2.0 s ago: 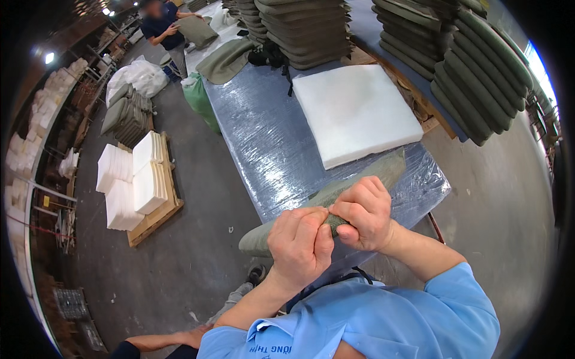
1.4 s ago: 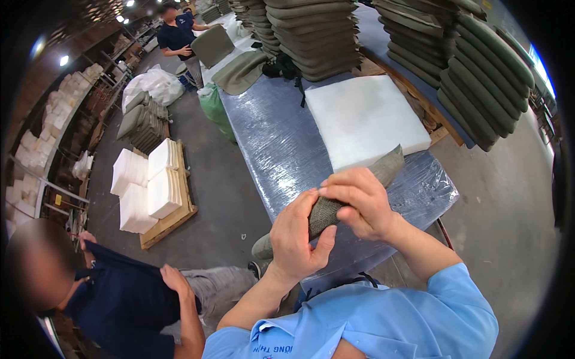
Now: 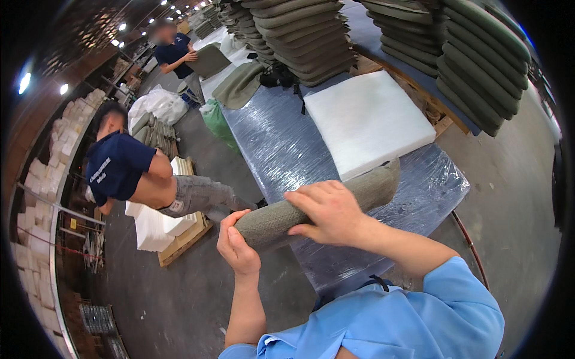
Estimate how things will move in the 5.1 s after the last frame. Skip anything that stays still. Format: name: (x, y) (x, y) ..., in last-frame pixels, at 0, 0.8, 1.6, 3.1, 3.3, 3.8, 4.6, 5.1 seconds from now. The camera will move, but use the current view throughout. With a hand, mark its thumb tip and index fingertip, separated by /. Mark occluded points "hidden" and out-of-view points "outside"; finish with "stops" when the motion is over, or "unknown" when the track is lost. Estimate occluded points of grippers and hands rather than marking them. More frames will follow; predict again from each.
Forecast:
olive green fabric cushion: (316, 208) (323, 214) (354, 192) (339, 228) (336, 228) (326, 226) (346, 243) (348, 248)
left hand: (232, 227)/(244, 213) (285, 238)/(279, 205) (351, 213)/(330, 176) (313, 215)/(312, 188) (319, 196)/(306, 180) (320, 193)/(307, 171) (324, 232)/(325, 207) (331, 244)/(326, 214)
right hand: (293, 230)/(291, 194) (297, 236)/(290, 202) (365, 178)/(351, 163) (373, 177)/(345, 158) (360, 178)/(334, 163) (345, 169)/(326, 158) (363, 227)/(346, 196) (365, 237)/(353, 199)

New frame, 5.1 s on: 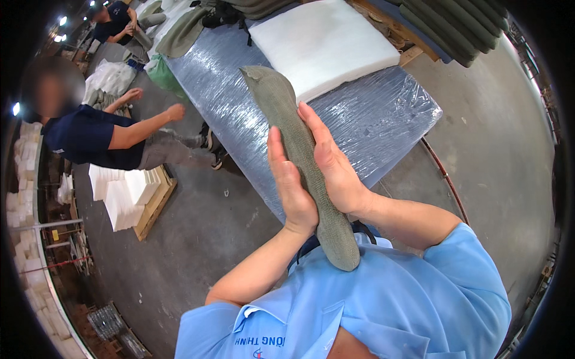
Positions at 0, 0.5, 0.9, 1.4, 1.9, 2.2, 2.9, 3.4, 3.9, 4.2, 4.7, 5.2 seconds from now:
olive green fabric cushion: (305, 166) (306, 166) (300, 163) (299, 169) (293, 163) (299, 162) (298, 160) (298, 158) (296, 153) (295, 146) (293, 152) (283, 161)
left hand: (283, 162)/(275, 131) (296, 188)/(284, 149) (307, 197)/(290, 151) (305, 214)/(286, 168) (270, 182)/(262, 154) (260, 131)/(259, 117) (240, 102)/(250, 94) (252, 103)/(248, 95) (250, 76)/(249, 70) (246, 79)/(260, 70) (246, 83)/(256, 75) (236, 89)/(246, 82)
right hand: (322, 144)/(304, 107) (337, 170)/(311, 130) (316, 183)/(309, 133) (341, 217)/(320, 159) (316, 143)/(300, 115) (299, 108)/(286, 97) (281, 77)/(274, 70) (268, 84)/(264, 64) (258, 59)/(252, 50) (271, 61)/(264, 58) (260, 80)/(255, 72) (245, 79)/(252, 65)

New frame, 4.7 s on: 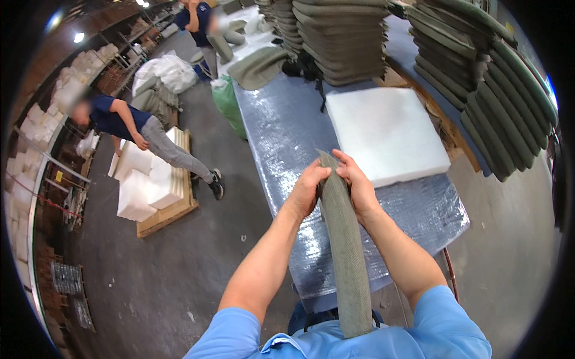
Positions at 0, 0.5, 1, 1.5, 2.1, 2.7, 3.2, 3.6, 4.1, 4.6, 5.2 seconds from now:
olive green fabric cushion: (346, 244) (331, 247) (341, 244) (338, 235) (336, 236) (337, 233) (318, 236) (322, 230) (323, 227) (327, 229) (327, 222)
left hand: (329, 166)/(336, 158) (318, 167)/(325, 162) (328, 170)/(331, 163) (323, 169)/(335, 161) (317, 153)/(319, 156) (332, 142)/(331, 152) (315, 139)/(325, 152) (309, 140)/(332, 152) (317, 148)/(335, 157) (335, 148)/(342, 160) (325, 115)/(339, 126)
right hand: (342, 167)/(334, 153) (325, 158)/(332, 143) (323, 139)/(329, 156) (326, 123)/(335, 150) (332, 123)/(336, 152) (346, 128)/(344, 154) (339, 132)/(335, 153) (338, 132)/(339, 146) (349, 121)/(349, 143) (354, 128)/(352, 145) (361, 121)/(357, 127)

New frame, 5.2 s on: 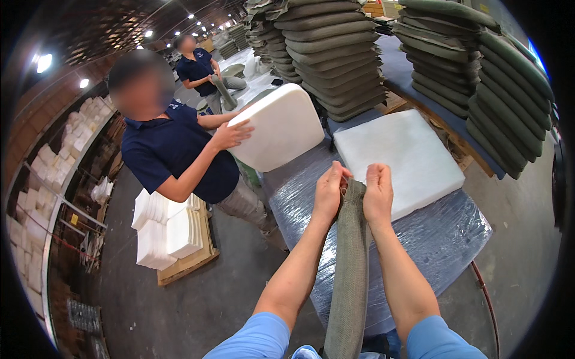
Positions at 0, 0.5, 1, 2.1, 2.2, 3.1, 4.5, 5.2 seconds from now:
olive green fabric cushion: (350, 269) (350, 275) (349, 276) (362, 275) (362, 275) (363, 273) (362, 271) (362, 277)
left hand: (336, 164)/(351, 171) (336, 169)/(340, 151) (309, 180)/(325, 170) (353, 176)/(354, 161) (360, 175)/(358, 160) (350, 165)/(364, 162) (357, 180)/(376, 189) (361, 198)/(366, 193)
right hand: (373, 164)/(369, 169) (364, 176)/(359, 159) (364, 183)/(363, 167) (384, 181)/(373, 155) (386, 181)/(375, 156) (391, 171)/(384, 157) (373, 166)/(378, 191) (369, 171)/(379, 195)

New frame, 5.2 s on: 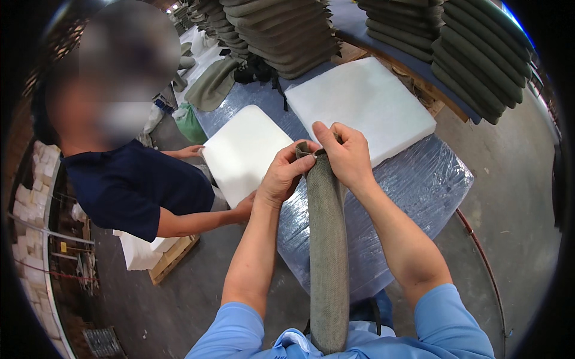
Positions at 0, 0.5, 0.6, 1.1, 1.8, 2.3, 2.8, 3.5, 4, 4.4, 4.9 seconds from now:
olive green fabric cushion: (328, 247) (330, 248) (330, 250) (331, 250) (339, 239) (344, 238) (343, 242) (343, 241) (339, 238) (324, 237) (332, 230)
left hand: (311, 157)/(318, 150) (316, 146)/(327, 155) (316, 148)/(327, 157) (316, 151)/(324, 156) (334, 149)/(337, 143) (337, 145)/(342, 154) (327, 144)/(333, 157) (332, 147)/(340, 157) (318, 143)/(329, 153) (298, 150)/(306, 159) (319, 149)/(321, 151)
right hand: (315, 124)/(334, 151) (318, 116)/(336, 133) (318, 116)/(334, 133) (316, 117)/(329, 133) (329, 115)/(343, 133) (334, 116)/(347, 134) (329, 113)/(340, 130) (327, 116)/(341, 135) (318, 118)/(330, 135) (294, 123)/(307, 139) (300, 122)/(315, 139)

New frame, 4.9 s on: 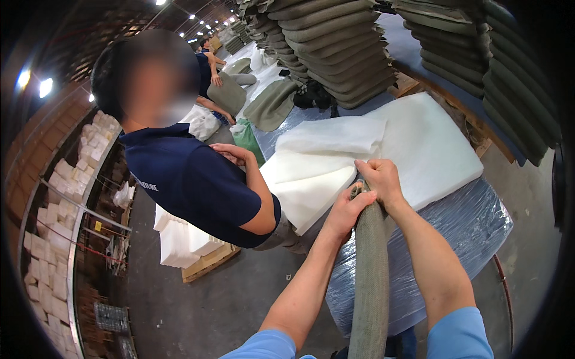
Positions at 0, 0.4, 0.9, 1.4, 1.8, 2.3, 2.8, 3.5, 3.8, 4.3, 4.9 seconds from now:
olive green fabric cushion: (372, 269) (388, 263) (395, 290) (407, 329) (412, 325) (412, 312) (412, 309) (413, 301) (411, 305) (398, 308) (380, 301)
left hand: (373, 193)/(374, 194) (372, 191)/(374, 197) (369, 205)/(373, 205) (431, 228)/(432, 234) (434, 231)/(440, 230) (431, 212)/(438, 216) (431, 206)/(438, 213) (411, 192)/(411, 179) (431, 188)/(429, 170) (425, 184)/(417, 168) (379, 173)/(382, 156)
right hand: (358, 161)/(370, 179) (381, 165)/(386, 165) (415, 309)/(410, 275) (410, 350)/(429, 315) (428, 278)/(445, 243) (438, 230)/(442, 231) (442, 216)/(444, 226) (483, 192)/(456, 179) (472, 190)/(444, 162) (456, 193)/(440, 159) (420, 178)/(406, 194)

